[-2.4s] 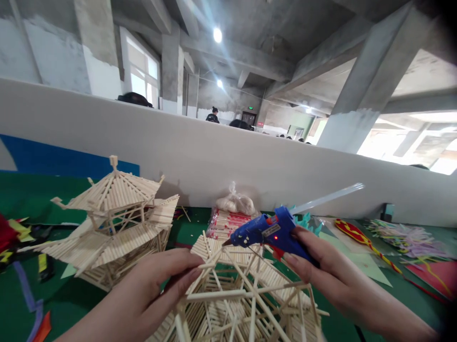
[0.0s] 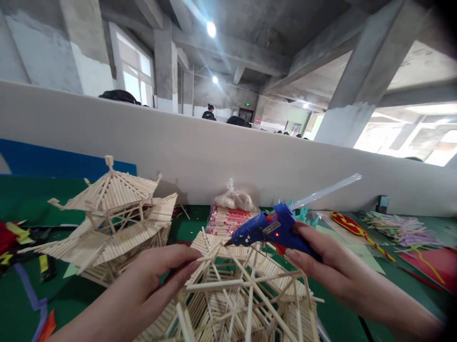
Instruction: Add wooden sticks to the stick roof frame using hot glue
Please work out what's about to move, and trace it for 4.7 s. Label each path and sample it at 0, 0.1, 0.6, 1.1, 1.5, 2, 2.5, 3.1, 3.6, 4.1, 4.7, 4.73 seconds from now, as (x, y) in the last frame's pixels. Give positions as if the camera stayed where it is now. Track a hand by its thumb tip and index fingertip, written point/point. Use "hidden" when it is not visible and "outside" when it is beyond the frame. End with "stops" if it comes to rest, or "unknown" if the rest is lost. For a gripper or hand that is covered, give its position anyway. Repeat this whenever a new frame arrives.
blue hot glue gun: (271, 228) (271, 227) (276, 231) (274, 229) (276, 234) (283, 237) stops
right hand: (292, 253)/(278, 235) (290, 251)/(278, 238) (297, 258)/(285, 232) (293, 256)/(282, 235) (296, 260)/(283, 239) (304, 266)/(291, 242) (300, 264)/(288, 241) (301, 259)/(290, 234) (299, 259)/(288, 236) (304, 264)/(289, 245) (300, 260)/(287, 242) (300, 261)/(287, 243)

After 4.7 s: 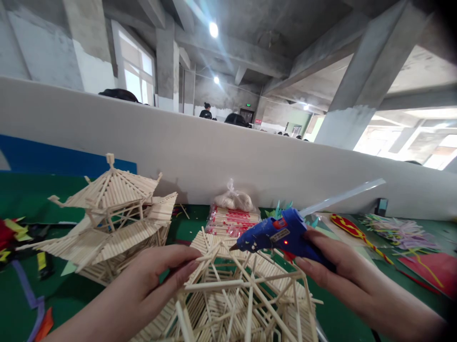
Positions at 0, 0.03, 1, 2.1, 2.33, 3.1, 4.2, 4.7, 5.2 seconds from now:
blue hot glue gun: (281, 237) (281, 236) (278, 235) (274, 228) (267, 224) (269, 225) (278, 230) (289, 242) (305, 257)
right hand: (300, 261)/(287, 243) (300, 261)/(287, 244) (297, 259)/(286, 240) (293, 254)/(282, 231) (283, 248)/(275, 226) (285, 251)/(275, 229) (297, 260)/(284, 236) (310, 272)/(296, 248) (335, 295)/(312, 259)

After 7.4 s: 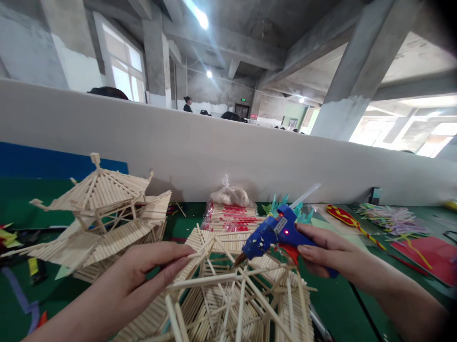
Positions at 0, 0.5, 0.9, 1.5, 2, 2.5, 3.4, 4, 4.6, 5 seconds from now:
blue hot glue gun: (278, 232) (268, 223) (272, 229) (275, 229) (285, 238) (276, 226) (282, 228) (273, 219) (276, 224) (280, 226)
right hand: (297, 248)/(288, 250) (287, 241)/(275, 237) (292, 243)/(276, 233) (295, 243)/(278, 223) (315, 263)/(292, 230) (295, 241)/(280, 220) (302, 244)/(284, 223) (292, 234)/(279, 214) (294, 239)/(279, 219) (297, 242)/(282, 219)

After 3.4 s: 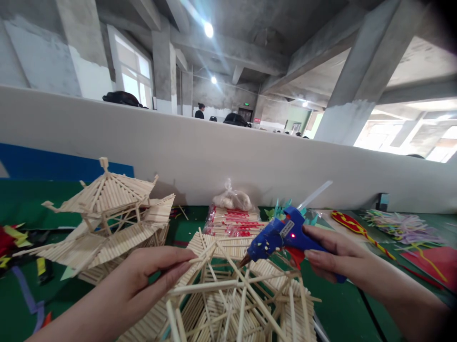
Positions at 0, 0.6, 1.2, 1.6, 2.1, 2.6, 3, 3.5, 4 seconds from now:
blue hot glue gun: (285, 235) (276, 225) (279, 230) (282, 232) (266, 225) (266, 225) (274, 232) (282, 235) (282, 233)
short wooden stick: (197, 260) (197, 260) (197, 260) (198, 260) (195, 241) (215, 238) hidden hidden hidden
left hand: (185, 269)/(195, 260) (183, 268)/(196, 262) (184, 273)/(196, 266) (189, 269)/(200, 264) (185, 251)/(198, 243) (202, 236)/(210, 241) (199, 257)/(214, 253) (200, 263)/(218, 258) (195, 264)/(214, 255)
right hand: (305, 252)/(287, 229) (295, 241)/(282, 220) (297, 246)/(282, 224) (300, 250)/(285, 225) (284, 241)/(271, 226) (283, 240)/(269, 229) (293, 247)/(275, 230) (302, 252)/(283, 238) (303, 250)/(284, 232)

